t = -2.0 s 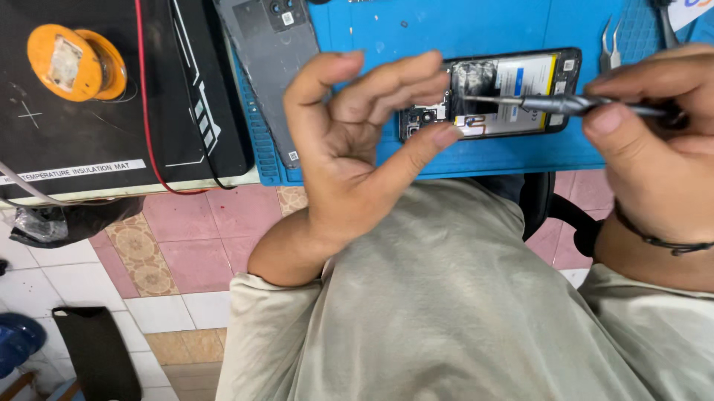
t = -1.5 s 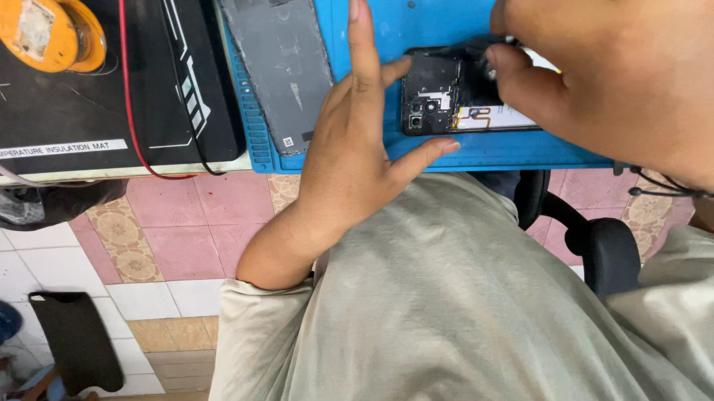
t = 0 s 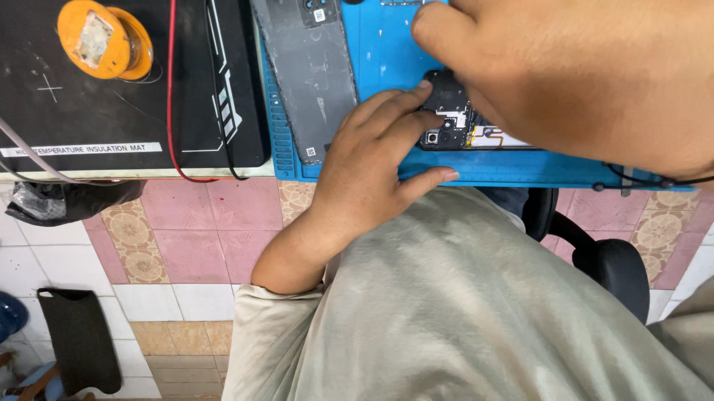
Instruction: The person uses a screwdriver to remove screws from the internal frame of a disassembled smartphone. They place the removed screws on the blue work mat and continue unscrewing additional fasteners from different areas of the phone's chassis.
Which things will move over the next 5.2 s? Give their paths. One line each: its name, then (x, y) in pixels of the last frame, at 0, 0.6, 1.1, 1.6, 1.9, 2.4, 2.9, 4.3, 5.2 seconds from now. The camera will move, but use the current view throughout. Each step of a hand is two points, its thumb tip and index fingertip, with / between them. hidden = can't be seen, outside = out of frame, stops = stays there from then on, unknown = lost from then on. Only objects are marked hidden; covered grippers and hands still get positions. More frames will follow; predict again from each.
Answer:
silver precision screwdriver: hidden hidden hidden outside (540, 72) (570, 105) (558, 126) (563, 134) (521, 105)
left hand: (454, 177)/(436, 119) (456, 179)/(436, 121) (454, 184)/(435, 125) (418, 123)/(393, 84) (420, 115)/(335, 62) (438, 130)/(384, 66) (454, 136)/(399, 41) (464, 148)/(426, 51) unknown
right hand: (451, 57)/(485, 40) (461, 56)/(501, 53) unknown

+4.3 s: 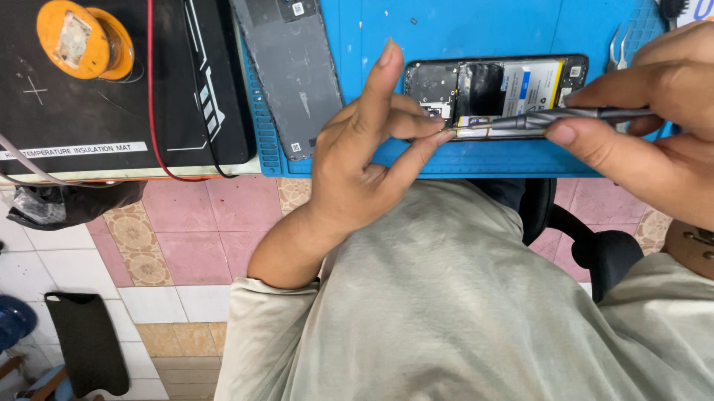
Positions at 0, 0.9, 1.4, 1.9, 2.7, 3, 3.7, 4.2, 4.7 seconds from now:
silver precision screwdriver: (549, 118) (504, 89) (468, 87) (458, 81) (458, 91) (463, 90) (497, 50) (527, 15) (538, 56)
right hand: (550, 133)/(572, 89) (535, 103)/(529, 83) (503, 109)/(497, 88) (480, 82)/(476, 63) (477, 102)/(513, 72) (498, 114)/(522, 81) unknown

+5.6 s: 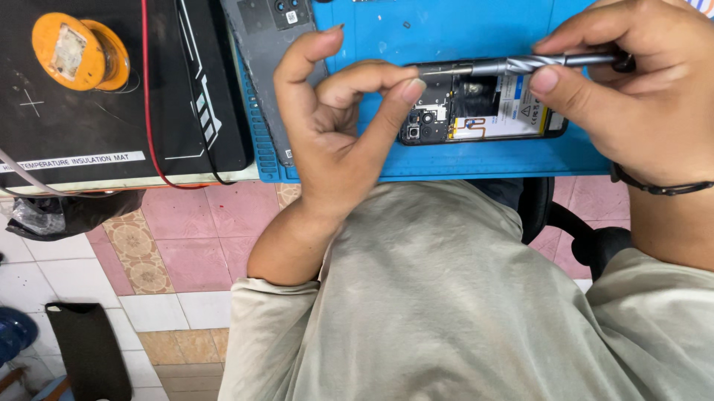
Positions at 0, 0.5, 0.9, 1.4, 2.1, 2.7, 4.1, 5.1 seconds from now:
silver precision screwdriver: (524, 66) (527, 74) (537, 77) (473, 93) hidden hidden hidden (552, 138)
left hand: (411, 92)/(341, 42) (419, 99)/(358, 49) (422, 106)/(370, 68) (415, 156)/(329, 69) (425, 149)/(329, 87) (428, 145)/(343, 88) (427, 150)/(345, 96) (462, 166)/(450, 149)
right hand: (536, 82)/(555, 60) (538, 86)/(553, 64) (543, 87)/(554, 72) (504, 104)/(497, 88) (435, 127)/(424, 105) (463, 105)/(466, 89) (485, 106)/(494, 93) (547, 153)/(585, 125)

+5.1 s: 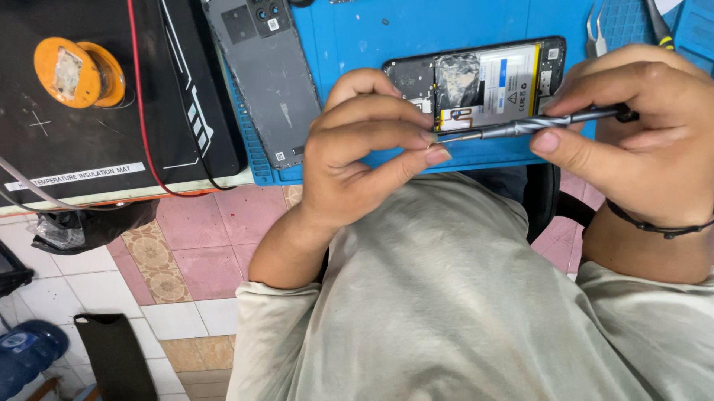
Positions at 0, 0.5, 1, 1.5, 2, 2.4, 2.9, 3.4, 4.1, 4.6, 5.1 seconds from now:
silver precision screwdriver: (535, 124) (519, 133) (509, 137) (533, 141) (555, 133) (591, 166) (623, 59) (458, 107) hidden hidden hidden
left hand: (441, 158)/(425, 142) (439, 173)/(434, 156) (441, 169)/(437, 153) (436, 222)/(430, 85) (222, 186)/(7, 10) unknown
right hand: (532, 139)/(568, 109) (522, 140)/(542, 119) (534, 132)/(524, 121) (549, 148)/(551, 127) (589, 132)/(585, 120) (618, 176)/(612, 153) (627, 87)/(661, 44) (496, 141)/(483, 110) (439, 142)/(416, 117) (444, 133)/(400, 100) (485, 135)/(448, 110)

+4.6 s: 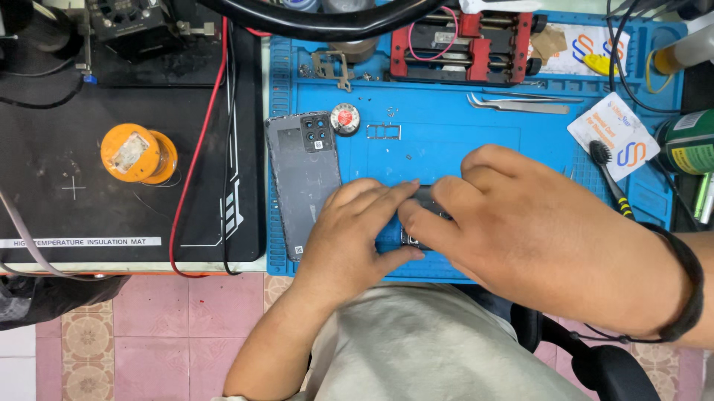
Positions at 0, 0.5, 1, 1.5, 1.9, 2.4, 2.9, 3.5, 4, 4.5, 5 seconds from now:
silver precision screwdriver: hidden hidden hidden hidden (467, 117) (432, 109) (501, 140) (524, 207) (533, 216) (505, 226) (475, 245)
left hand: (419, 260)/(416, 183) (402, 275)/(355, 162) (439, 274)/(362, 176) (436, 272)/(364, 183) (444, 274)/(356, 181) (441, 269)/(358, 179) (404, 218)/(355, 173) (443, 235)/(401, 177) (443, 237)/(412, 175) (447, 246)/(400, 164) (421, 260)/(377, 169)
right hand: (461, 243)/(432, 216) (490, 248)/(465, 226) (485, 248)/(477, 233) (464, 258)/(456, 241) (464, 138)/(481, 117) (433, 125)/(443, 105) (514, 150)/(524, 128) (541, 218)/(541, 198) (539, 229)/(550, 204) (518, 239)/(534, 214) (499, 265)/(499, 243)

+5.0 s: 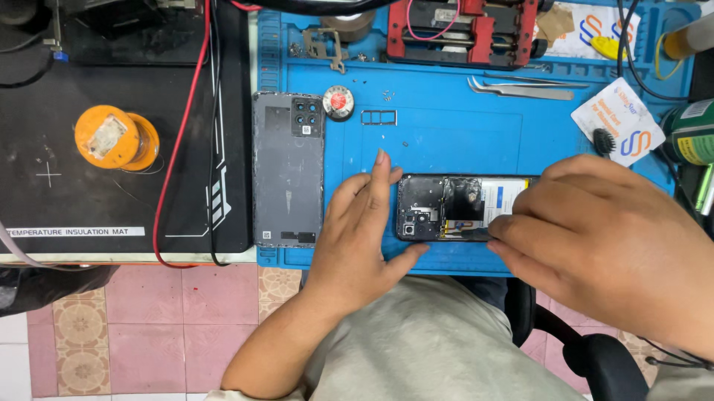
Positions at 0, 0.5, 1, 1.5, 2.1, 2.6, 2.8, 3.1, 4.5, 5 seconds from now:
silver precision screwdriver: (480, 234) (458, 236) (438, 235) (453, 236) (447, 235) (449, 234) (449, 236) hidden (502, 227) (501, 225)
left hand: (422, 248)/(378, 153) (422, 245)/(379, 151) (427, 244)/(386, 151) (428, 242)/(387, 151) (430, 242)/(392, 154) (428, 242)/(400, 159) (428, 242)/(405, 166) (428, 241)/(409, 173) (428, 250)/(422, 234) (426, 247)/(420, 233)
right hand: (505, 255)/(505, 231) (488, 266)/(489, 249) (490, 259)/(477, 235) (497, 251)/(491, 236) (487, 252)/(492, 239) (478, 250)/(491, 237) (489, 258)/(496, 244) (496, 245)/(498, 241) (516, 239)/(522, 214) (515, 241)/(524, 211)

